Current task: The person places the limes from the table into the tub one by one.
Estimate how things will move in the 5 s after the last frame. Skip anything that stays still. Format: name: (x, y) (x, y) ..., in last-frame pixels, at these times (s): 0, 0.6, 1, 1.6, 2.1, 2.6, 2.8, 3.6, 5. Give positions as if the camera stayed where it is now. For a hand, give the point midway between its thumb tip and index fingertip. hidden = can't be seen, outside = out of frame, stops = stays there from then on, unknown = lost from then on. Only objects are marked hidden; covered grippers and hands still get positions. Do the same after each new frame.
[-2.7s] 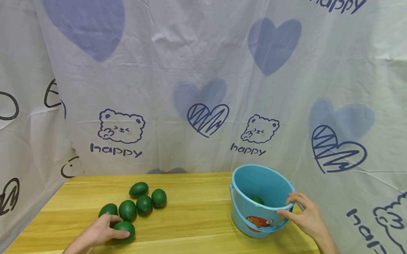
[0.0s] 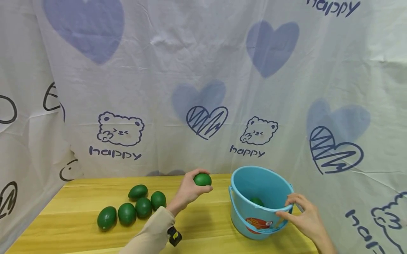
green lime: (202, 181) (225, 178) (238, 178) (244, 181) (244, 182) hidden hidden hidden hidden
left hand: (210, 178) (230, 176) (239, 174) (245, 178) (244, 177) (244, 178) (244, 179) (224, 178) (156, 187)

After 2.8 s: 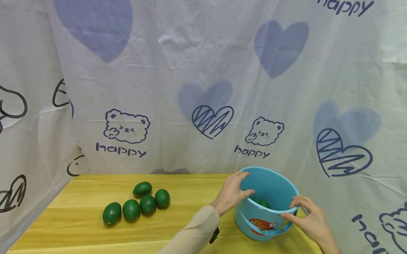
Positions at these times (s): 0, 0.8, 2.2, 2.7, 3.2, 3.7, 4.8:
left hand: (248, 179) (228, 178) (160, 185) (144, 187) (129, 189) (117, 201) (117, 198)

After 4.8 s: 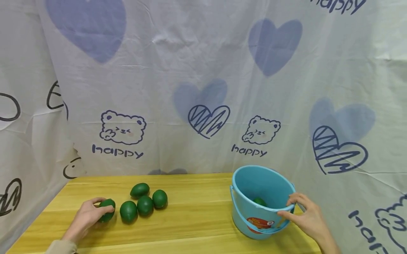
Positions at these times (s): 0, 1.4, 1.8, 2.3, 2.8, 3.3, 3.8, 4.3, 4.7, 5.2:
green lime: (106, 210) (143, 186) (154, 183) (168, 179) (183, 177) (198, 175) (219, 172) (236, 171) (246, 177) (248, 181)
left hand: (114, 199) (152, 180) (162, 178) (175, 175) (190, 173) (205, 172) (220, 172) (238, 171) (247, 176) (249, 179)

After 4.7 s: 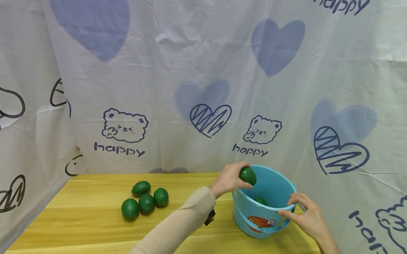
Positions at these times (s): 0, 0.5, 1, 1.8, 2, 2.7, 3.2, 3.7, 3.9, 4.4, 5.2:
left hand: (248, 176) (250, 178) (249, 178) (230, 179) (222, 181) (188, 194) (176, 194) (167, 193) (162, 193) (145, 191) (134, 195)

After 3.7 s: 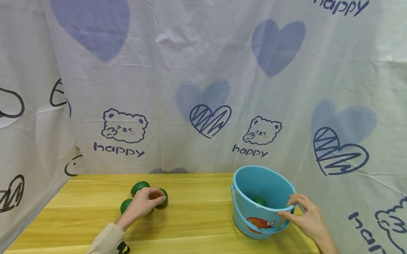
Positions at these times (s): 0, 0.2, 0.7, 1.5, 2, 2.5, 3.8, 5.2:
green lime: (126, 207) (126, 207) (126, 207) (126, 207) (130, 209) (131, 209) (123, 195) (152, 183)
left hand: (166, 193) (162, 193) (145, 191) (133, 195) (135, 200) (135, 201) (131, 188) (160, 177)

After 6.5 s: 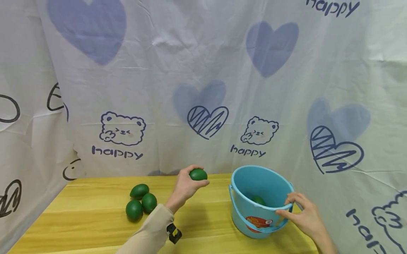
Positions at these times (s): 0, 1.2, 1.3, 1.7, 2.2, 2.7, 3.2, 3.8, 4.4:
green lime: (198, 176) (236, 172) (238, 172) (241, 171) (244, 171) (249, 191) stops
left hand: (205, 172) (239, 170) (240, 169) (242, 167) (243, 168) (242, 168) (237, 168) (224, 170) (207, 177)

